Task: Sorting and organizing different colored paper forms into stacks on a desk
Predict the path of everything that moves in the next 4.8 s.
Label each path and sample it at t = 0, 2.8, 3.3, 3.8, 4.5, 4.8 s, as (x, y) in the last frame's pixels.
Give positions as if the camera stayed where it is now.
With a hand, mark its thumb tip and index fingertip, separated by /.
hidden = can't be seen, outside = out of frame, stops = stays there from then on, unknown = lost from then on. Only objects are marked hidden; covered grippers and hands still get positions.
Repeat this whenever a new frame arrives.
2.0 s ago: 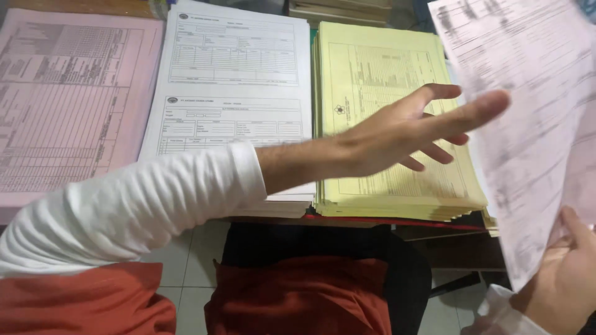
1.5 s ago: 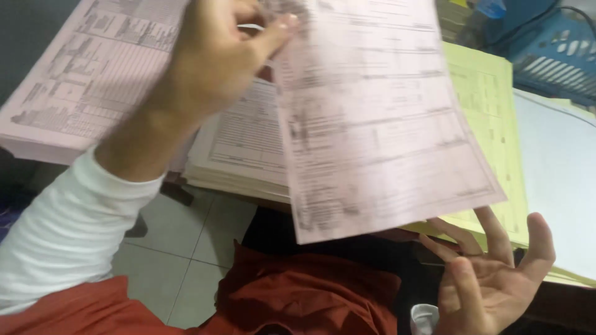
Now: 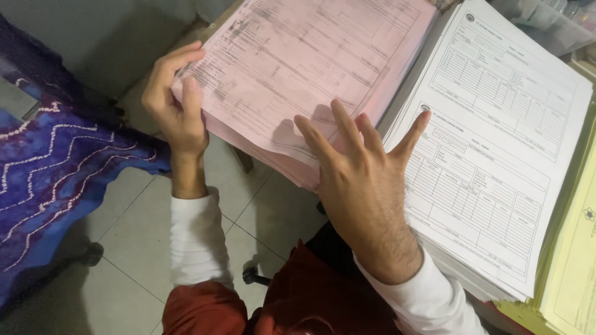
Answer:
smudged pink form: (303, 65) (285, 70) stops
white form with one large lined table: hidden hidden outside (523, 196) (524, 176) (497, 167)
left hand: (191, 78)/(202, 55) (576, 329)/outside (569, 316)/outside (469, 230)/(488, 231) (432, 277)/(455, 171) (410, 251)/(424, 178)

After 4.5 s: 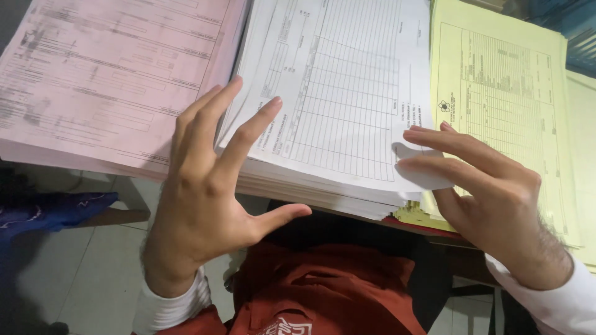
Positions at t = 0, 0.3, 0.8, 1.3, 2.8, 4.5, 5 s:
white form with one large lined table: (340, 88) (333, 90) (336, 92) (335, 92) (365, 107) stops
yellow form with dense grid: (583, 158) (583, 158) (583, 158) (583, 158) (583, 158) hidden outside
left hand: (313, 214)/(276, 105) (294, 199)/(273, 124) (291, 194)/(265, 119) (294, 182)/(267, 108) (470, 244)/(473, 223) (470, 234)/(456, 208) (486, 195)/(522, 185)
right hand: (424, 161)/(405, 164) (438, 196)/(410, 159) (385, 226)/(400, 144) (388, 216)/(409, 131) (576, 243)/(586, 226) unknown

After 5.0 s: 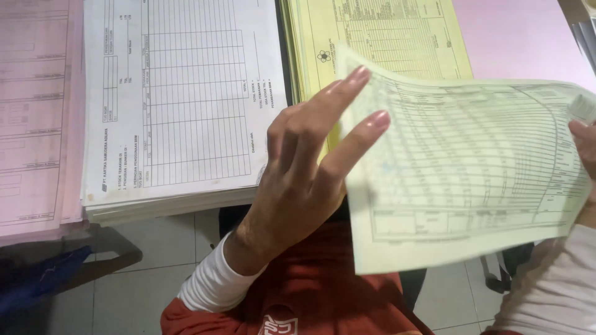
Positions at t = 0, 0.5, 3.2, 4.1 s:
yellow form with dense grid: (466, 172) (365, 111) (389, 61) (376, 56)
left hand: (374, 137)/(372, 120) (356, 160)/(355, 177) (400, 60)/outside (341, 175)/(370, 152)

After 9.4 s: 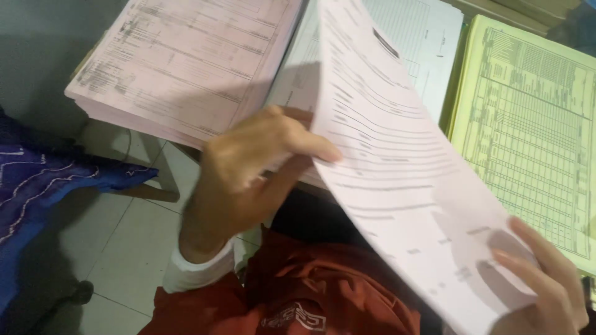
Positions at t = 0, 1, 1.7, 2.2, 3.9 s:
pink form with signature lines: (410, 177) (184, 62) (191, 53) (205, 58) (205, 58)
left hand: (319, 154)/(327, 151) (61, 107)/(68, 63) (79, 86)/(84, 74) (334, 177)/(322, 145) (404, 214)/(402, 194)
right hand: (496, 283)/(470, 248) (197, 169)/(206, 122) (343, 180)/(357, 161) unknown

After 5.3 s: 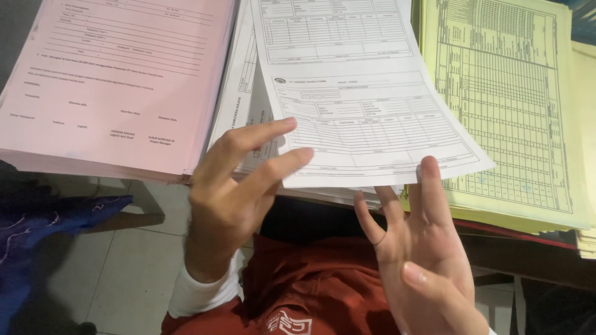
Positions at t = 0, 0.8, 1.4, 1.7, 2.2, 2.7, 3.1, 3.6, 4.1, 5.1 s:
white two-part form with round logo: (349, 74) (321, 63) (325, 63) (328, 61) (317, 55) (316, 56) (321, 59) (318, 69) stops
left hand: (289, 153)/(298, 147) (268, 188)/(239, 112) (329, 185)/(315, 133) (349, 177)/(336, 152) (343, 174)/(334, 154) (339, 171)/(328, 161) (340, 167)/(325, 126) (338, 168)/(324, 134) (358, 157)/(322, 142) (363, 157)/(330, 134)
right hand: (404, 268)/(436, 152) (358, 187)/(363, 166) (360, 189)/(365, 166) (366, 204)/(357, 169) (351, 151)/(330, 100) (322, 98)/(304, 13) (317, 93)/(304, 12) (421, 180)/(409, 143) (582, 219)/outside unknown

